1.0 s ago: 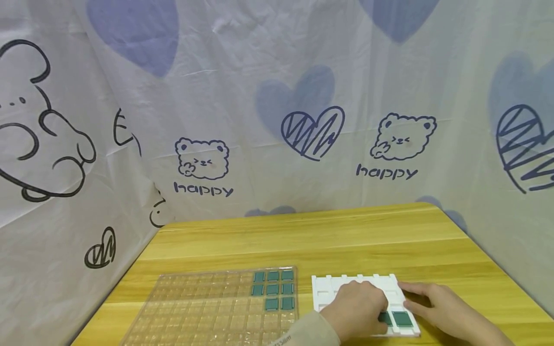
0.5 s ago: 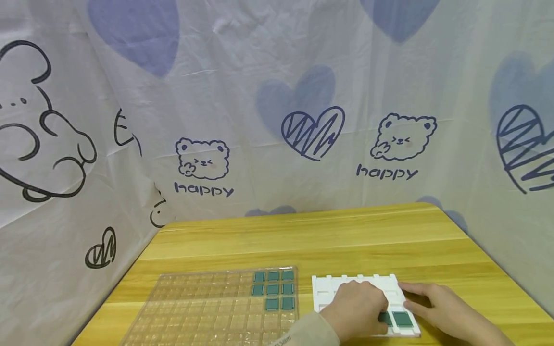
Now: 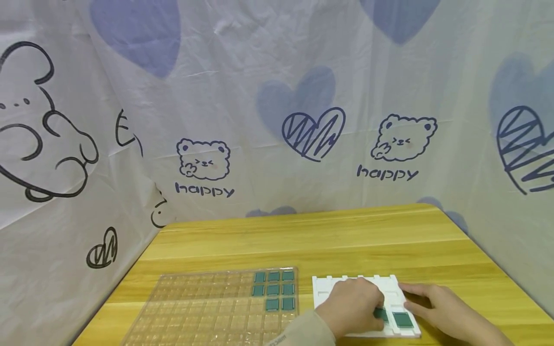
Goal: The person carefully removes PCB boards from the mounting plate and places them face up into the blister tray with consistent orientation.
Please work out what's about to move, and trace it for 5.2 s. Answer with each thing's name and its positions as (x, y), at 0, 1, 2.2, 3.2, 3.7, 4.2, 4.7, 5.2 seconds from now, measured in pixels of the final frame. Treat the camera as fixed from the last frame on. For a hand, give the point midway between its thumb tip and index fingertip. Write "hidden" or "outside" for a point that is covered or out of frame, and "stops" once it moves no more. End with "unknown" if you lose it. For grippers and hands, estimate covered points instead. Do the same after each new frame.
small green square PCB: (379, 314) (356, 300) (322, 288) (300, 288) (291, 289) (285, 290) (278, 291) (271, 292)
left hand: (372, 313) (353, 298) (319, 287) (300, 285) (292, 287) (287, 287) (280, 288) (274, 288)

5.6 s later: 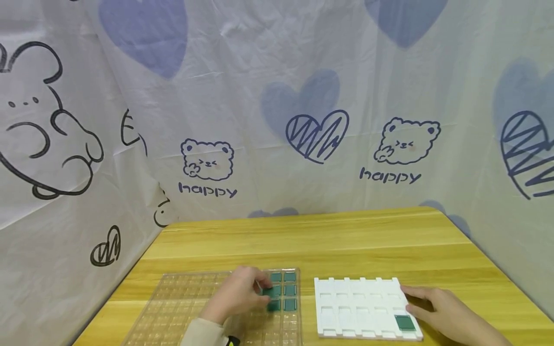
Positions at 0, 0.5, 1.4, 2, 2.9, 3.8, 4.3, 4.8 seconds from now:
small green square PCB: (267, 294) (263, 299) (258, 303) stops
left hand: (270, 290) (264, 295) (259, 300) stops

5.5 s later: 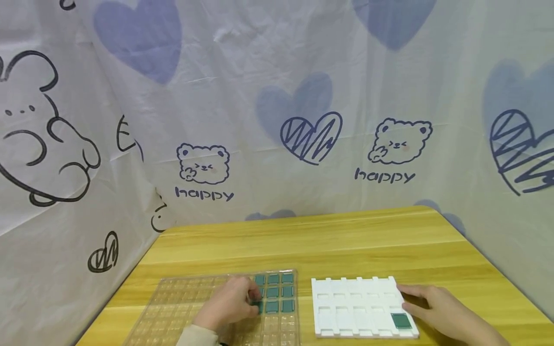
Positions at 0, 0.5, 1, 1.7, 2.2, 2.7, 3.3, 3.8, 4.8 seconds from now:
left hand: (259, 299) (276, 282) (312, 284) (365, 306) (381, 314) (392, 323) (393, 322) stops

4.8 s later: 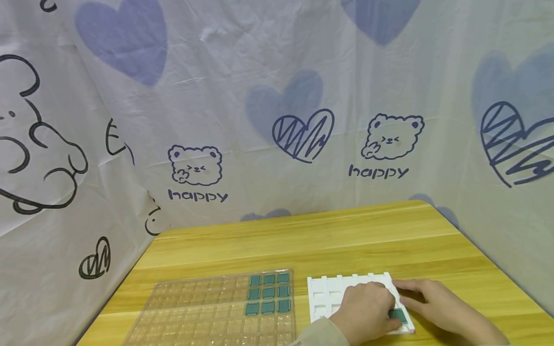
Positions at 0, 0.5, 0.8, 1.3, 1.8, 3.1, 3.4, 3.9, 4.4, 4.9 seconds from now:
small green square PCB: (396, 316) (396, 315) (393, 312) (381, 306) (367, 300) (335, 293) (328, 293) (321, 294) (308, 293) (296, 296)
left hand: (388, 315) (388, 313) (386, 308) (373, 301) (359, 295) (329, 290) (323, 290) (315, 291) (305, 292) (293, 293)

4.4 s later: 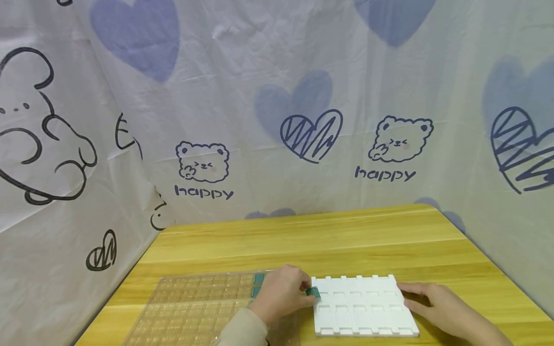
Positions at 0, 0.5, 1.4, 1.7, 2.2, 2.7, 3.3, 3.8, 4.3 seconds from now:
small green square PCB: (313, 293) (300, 295) (283, 305) (279, 311) (275, 317) (271, 322) stops
left hand: (309, 291) (297, 292) (284, 302) (280, 307) (274, 313) (272, 316) stops

